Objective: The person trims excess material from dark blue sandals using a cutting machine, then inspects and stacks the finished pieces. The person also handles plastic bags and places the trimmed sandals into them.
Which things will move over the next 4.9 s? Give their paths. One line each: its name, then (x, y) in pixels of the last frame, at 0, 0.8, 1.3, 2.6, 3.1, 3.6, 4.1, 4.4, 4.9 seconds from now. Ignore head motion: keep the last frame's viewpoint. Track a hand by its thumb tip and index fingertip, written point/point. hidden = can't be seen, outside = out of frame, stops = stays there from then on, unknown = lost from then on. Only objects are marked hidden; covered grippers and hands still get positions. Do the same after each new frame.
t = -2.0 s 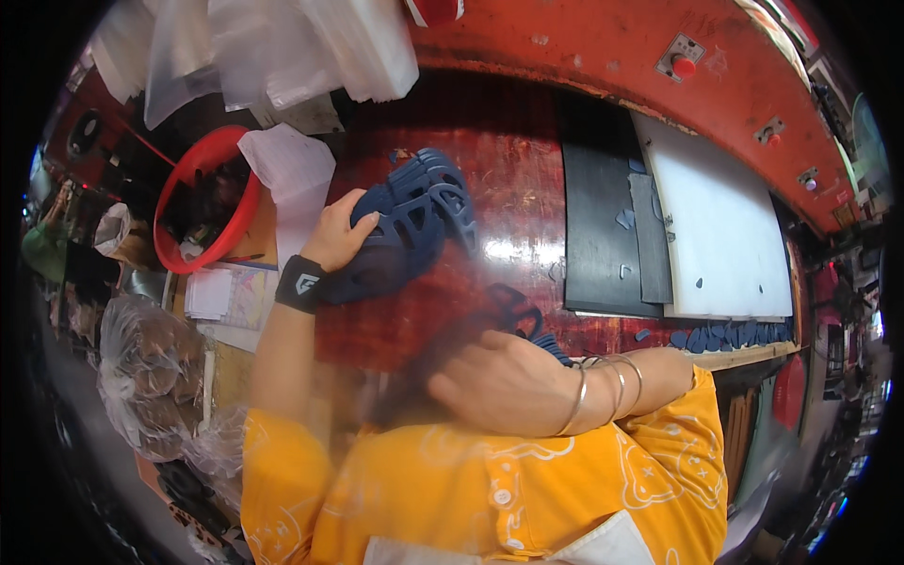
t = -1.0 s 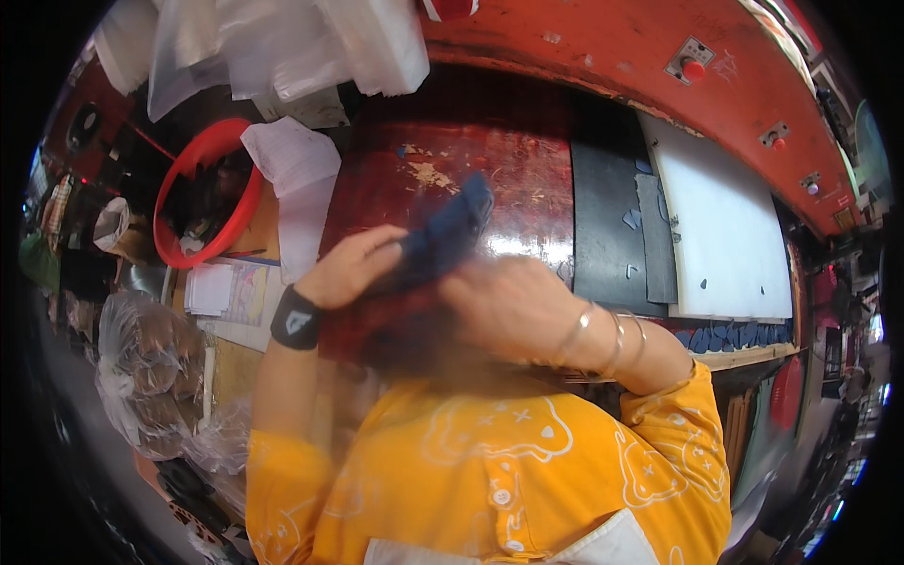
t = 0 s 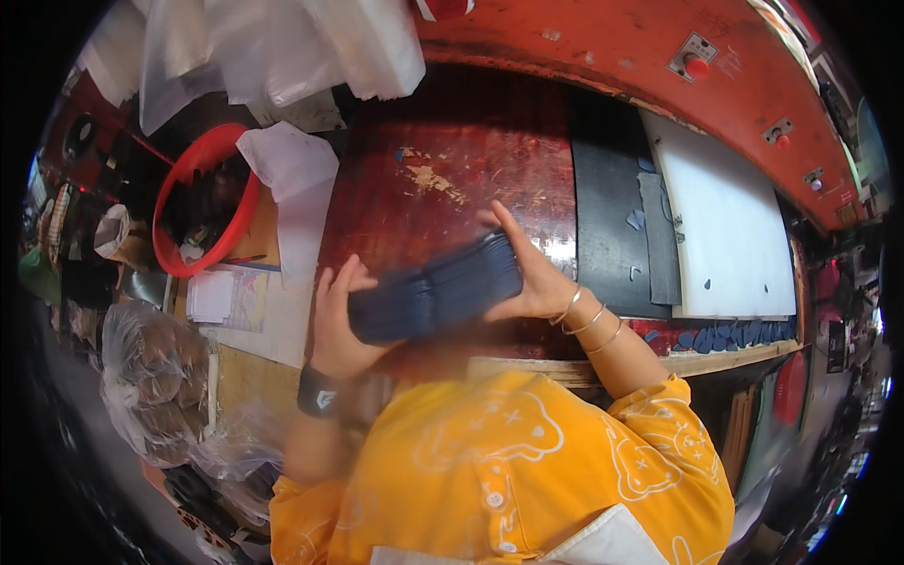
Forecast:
stack of dark blue sandal uppers: (434, 290) (419, 301) (414, 279) (407, 284) (408, 296) (421, 293) (429, 281) (406, 286) (365, 348)
left hand: (403, 335)/(357, 258) (388, 328)/(353, 262) (373, 323)/(347, 268) (378, 322)/(340, 268) (375, 324)/(341, 272) (393, 327)/(362, 280) (403, 318)/(372, 268) (410, 311)/(376, 265) (361, 371)/(283, 331)
right hand: (481, 319)/(483, 216) (463, 327)/(461, 214) (459, 315)/(470, 201) (456, 335)/(459, 288) (457, 348)/(457, 304) (480, 313)/(458, 214) (480, 308)/(464, 220) (452, 308)/(396, 236) (405, 347)/(331, 304)

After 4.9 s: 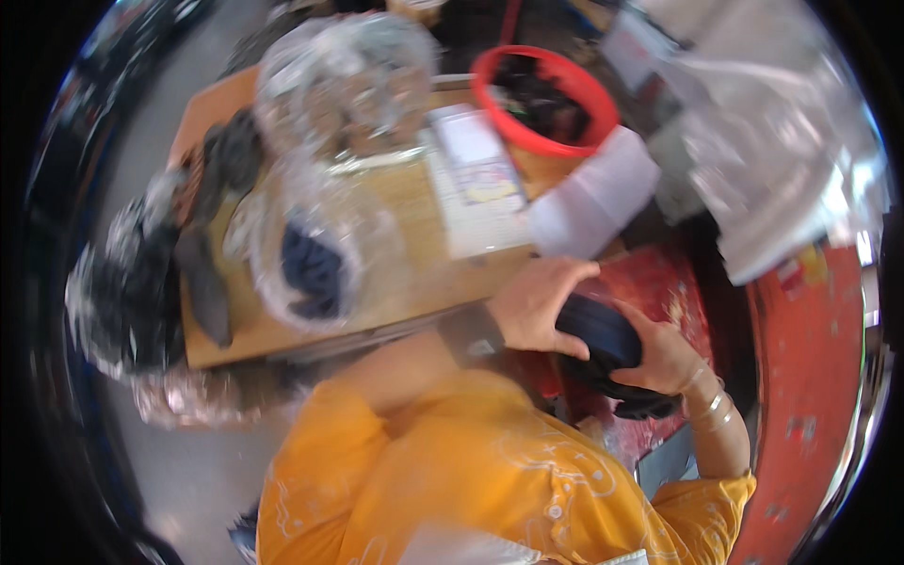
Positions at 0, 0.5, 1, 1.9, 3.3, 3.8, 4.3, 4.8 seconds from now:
stack of dark blue sandal uppers: (605, 346) (364, 261) (405, 199) (363, 239) (385, 209) (377, 223) (383, 240) (378, 258)
clear plastic bag with blue pieces: (322, 247) (322, 247) (335, 266) (354, 273) (354, 262) (360, 259) (354, 262) (366, 281)
left hand: (579, 349)/(588, 269) (405, 258)/(388, 230) (395, 272)/(365, 256) (461, 292)/(458, 280) (441, 295)/(425, 267) (476, 291)/(465, 271) (462, 288)/(456, 279) (353, 211)/(352, 209)
right hand: (619, 375)/(618, 302) (359, 242)/(348, 238) (391, 172)/(387, 191) (364, 209)/(352, 228) (379, 188)/(377, 203) (379, 202)/(370, 219) (392, 228)/(380, 237) (379, 252)/(375, 231)

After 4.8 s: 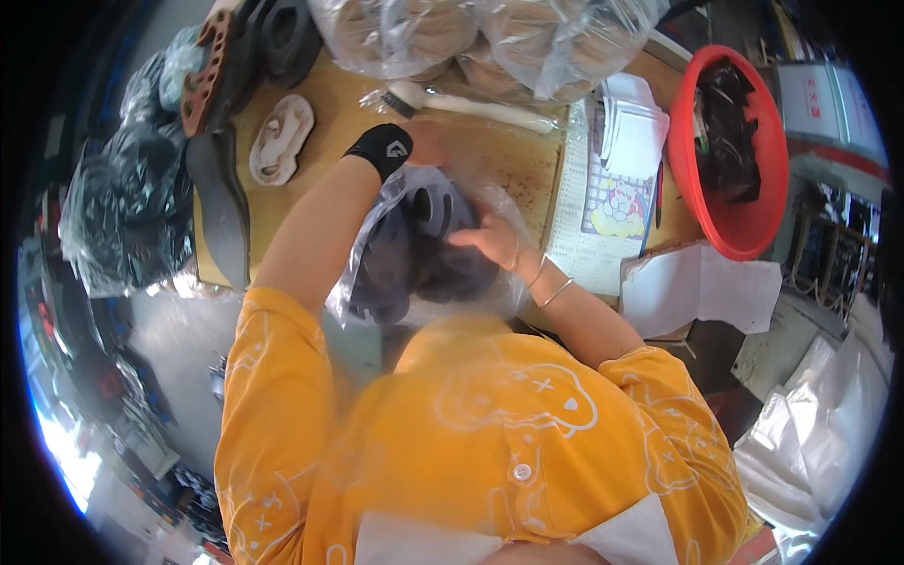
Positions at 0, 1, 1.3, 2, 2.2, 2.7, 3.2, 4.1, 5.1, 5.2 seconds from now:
stack of dark blue sandal uppers: (449, 240) (448, 225) (445, 209) (427, 223) stops
clear plastic bag with blue pieces: (424, 243) (426, 227) (426, 217) (411, 235) (403, 247) (429, 246) stops
left hand: (438, 160)/(438, 149) (292, 214)/(288, 201) (324, 243)/(341, 231) (438, 286)/(446, 259) (472, 303)/(485, 277) (521, 358)/(537, 339) (559, 389)/(569, 375) (725, 183)/(722, 179) (550, 321)/(565, 305) (550, 323)/(557, 312)
right hand: (454, 238)/(457, 195) (473, 271)/(477, 220) (459, 272)/(468, 247) (449, 293)/(453, 269) (491, 323)/(502, 300) (570, 420)/(587, 406) (570, 434)/(588, 420) (636, 390)/(642, 381) (599, 335)/(607, 339) (600, 331)/(608, 337)

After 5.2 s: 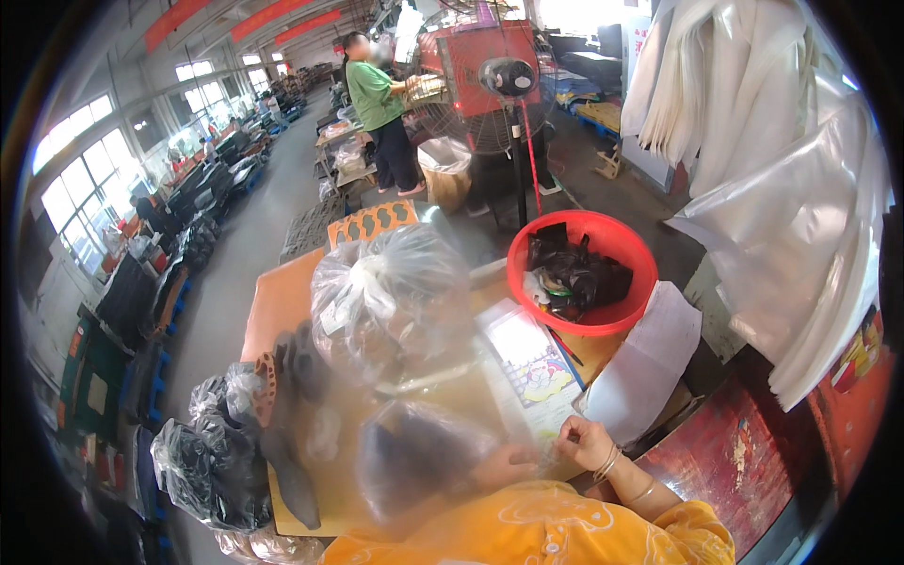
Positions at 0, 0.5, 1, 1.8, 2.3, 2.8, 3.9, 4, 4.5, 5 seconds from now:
left hand: (533, 468)/(540, 461) (544, 480)/(551, 463) (544, 473)/(546, 459) (556, 467)/(544, 465) (561, 462)/(551, 459) (553, 455)/(541, 458) (592, 346)/(589, 317) (584, 378)/(583, 348) (613, 477)/(628, 461) outside
right hand: (556, 443)/(564, 442) (541, 468)/(542, 446) (547, 469)/(542, 449) (548, 460)/(548, 454) (547, 455)/(553, 450) (562, 435)/(560, 437) (578, 426)/(578, 411) (575, 424)/(576, 411) (641, 549)/(654, 536) unknown

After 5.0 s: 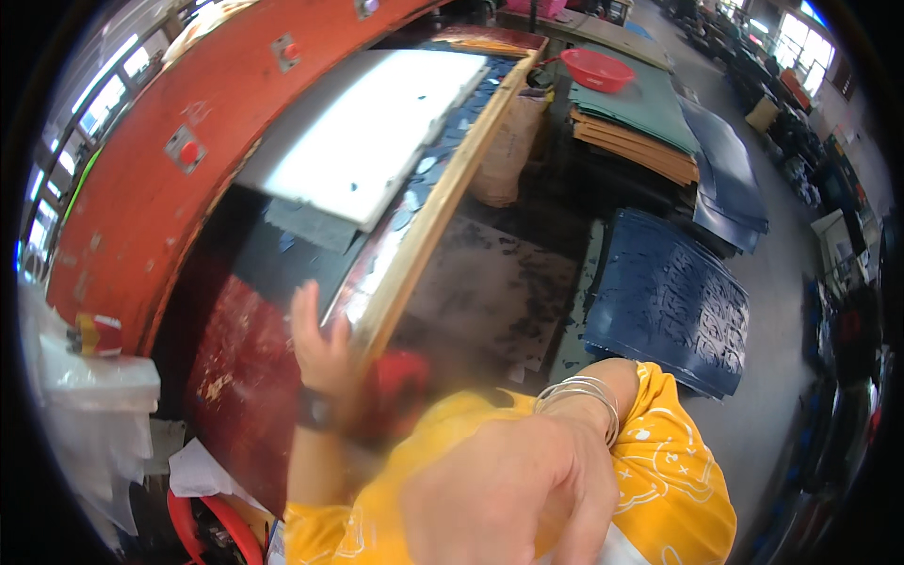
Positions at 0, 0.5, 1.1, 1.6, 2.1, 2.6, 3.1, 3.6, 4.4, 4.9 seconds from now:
large dark blue sheet: (723, 162) (723, 162) (723, 162) (723, 162) (720, 164) (719, 165) (734, 103) (741, 78) (680, 97) (475, 30)
left hand: (339, 321)/(313, 290) (408, 155)/(374, 137) (442, 105)/(438, 89) (520, 83)/(516, 80) (625, 81)/(622, 81) (643, 93)/(640, 91) (631, 99)/(626, 96) (609, 108)/(605, 95) (619, 129)/(611, 131) (498, 164)/(490, 169)
right hand: outside (715, 230)/(694, 215) (615, 98)/(609, 99) (718, 169)/(712, 168) (721, 228)/(717, 234) (723, 230)/(718, 240) (760, 93)/(762, 93) (793, 58)/(797, 60) (753, 44)/(756, 47) unknown

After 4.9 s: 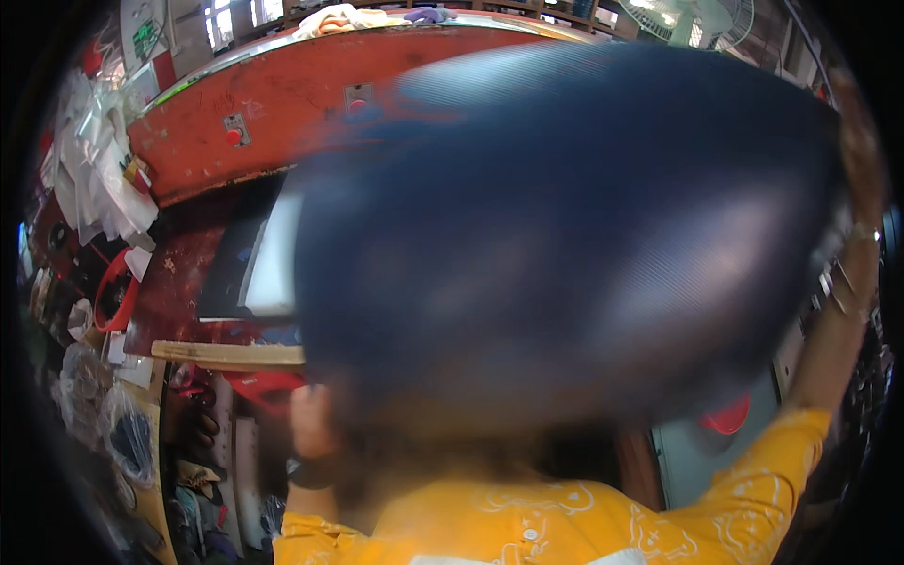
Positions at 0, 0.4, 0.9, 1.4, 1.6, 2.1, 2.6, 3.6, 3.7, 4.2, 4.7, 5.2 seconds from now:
large dark blue sheet: (551, 240) (396, 303) (421, 265) (426, 264) (428, 265) (422, 242) (407, 252) (409, 237) (409, 237) (368, 246) (364, 228) (338, 222)
orange cutting die: (600, 265) (600, 265) (600, 265) (600, 265) (600, 265) (600, 265) (589, 244) (605, 279) (582, 271) (333, 230) (309, 232) (300, 234)
left hand: (337, 395)/(336, 390) (242, 351)/(256, 349) (273, 199)/(259, 186) (263, 334)/(249, 314) (269, 231)/(262, 220) (261, 264)/(256, 255) (259, 262)/(252, 255) (495, 304)/(511, 267) (469, 316)/(495, 269) (274, 297)/(273, 276) (280, 303)/(278, 282) (280, 304)/(277, 283)

